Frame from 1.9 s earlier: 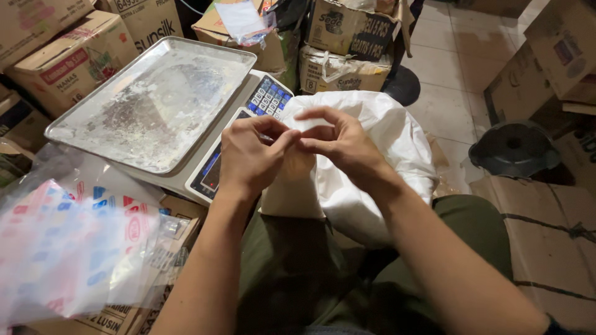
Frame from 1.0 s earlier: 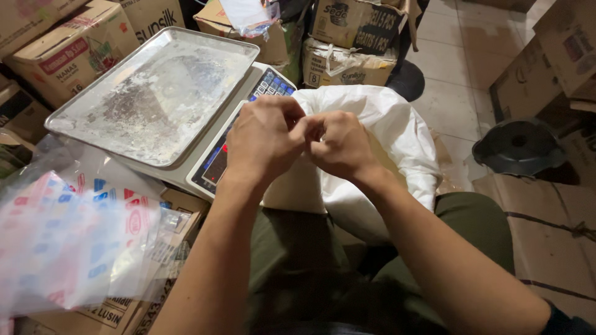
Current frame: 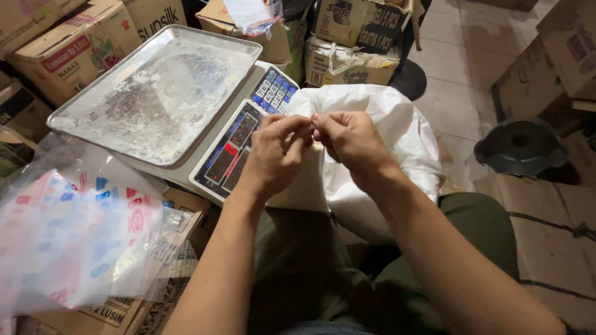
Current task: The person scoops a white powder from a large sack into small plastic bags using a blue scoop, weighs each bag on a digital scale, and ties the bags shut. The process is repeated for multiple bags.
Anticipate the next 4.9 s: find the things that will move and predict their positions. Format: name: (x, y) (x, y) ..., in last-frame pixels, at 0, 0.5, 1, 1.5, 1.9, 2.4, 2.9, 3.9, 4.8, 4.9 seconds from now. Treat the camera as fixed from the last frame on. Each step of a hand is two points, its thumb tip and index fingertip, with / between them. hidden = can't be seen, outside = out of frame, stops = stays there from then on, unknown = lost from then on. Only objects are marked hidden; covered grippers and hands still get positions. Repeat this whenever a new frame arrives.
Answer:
clear plastic bag filled with pale powder: (304, 182) (308, 183) (312, 171) (416, 194) (494, 189) (452, 176) hidden hidden hidden hidden
left hand: (306, 134)/(313, 127) (312, 139)/(317, 141) (302, 113)/(312, 122) (424, 117)/(429, 125) (473, 197)/(454, 181) (463, 223)/(451, 209) (458, 213)/(447, 201) (400, 177)/(394, 166) (149, 218)/(131, 198) (115, 235)/(84, 218)
right hand: (315, 113)/(314, 134) (336, 103)/(346, 117) (343, 148)/(334, 131) (426, 225)/(406, 200) (485, 212)/(471, 197) (458, 171)/(451, 177) (418, 189)/(418, 178) (459, 172)/(464, 165) (263, 132)/(261, 123) (220, 152)/(215, 143)

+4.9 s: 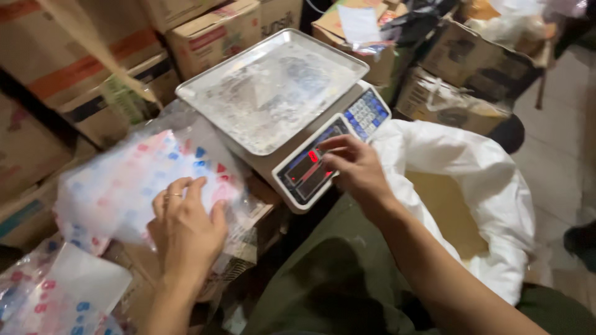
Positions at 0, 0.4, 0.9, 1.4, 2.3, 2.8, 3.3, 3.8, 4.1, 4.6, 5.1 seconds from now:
empty clear plastic bag: hidden hidden (177, 218) (171, 221) (190, 219) (203, 217) (210, 200) (224, 187) (237, 170) (260, 137) (351, 148)
left hand: (221, 204)/(202, 181) (178, 221)/(152, 206) (156, 208)/(152, 204) (134, 196)/(132, 199) (162, 172)/(157, 180) (198, 168)/(174, 176) (180, 172)/(188, 174) (213, 152)/(194, 165) (214, 153)/(206, 143) (240, 149)/(262, 126) (341, 156)/(359, 137)
right hand: (325, 159)/(321, 149) (207, 182)/(203, 176) (186, 188)/(182, 184) (184, 175)/(194, 157) (188, 178)/(184, 180) (203, 181)/(221, 180) (229, 161)/(249, 170) (274, 145)/(273, 149) (262, 164)/(250, 160) (338, 147)/(326, 129) (429, 198)/(431, 194)

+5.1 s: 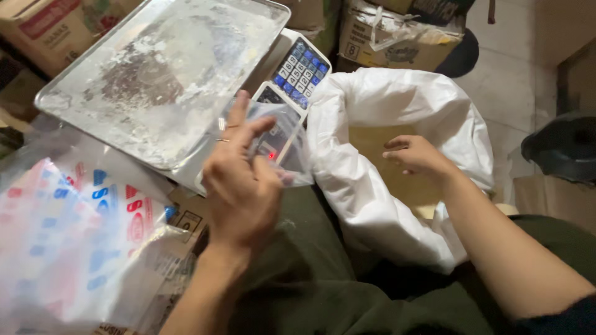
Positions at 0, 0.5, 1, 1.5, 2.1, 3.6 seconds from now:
empty clear plastic bag: (265, 144) (283, 123) (283, 127) (271, 120) (270, 120) (297, 115)
left hand: (255, 160)/(273, 127) (376, 152)/(327, 116) (355, 176)/(332, 121) (338, 185)/(322, 125) (338, 187)/(325, 126) (358, 164)/(355, 117)
right hand: (387, 156)/(388, 149) (355, 170)/(374, 135) (360, 156)/(390, 150) (389, 129)/(438, 127) (364, 141)/(368, 124) (379, 207)/(359, 186)

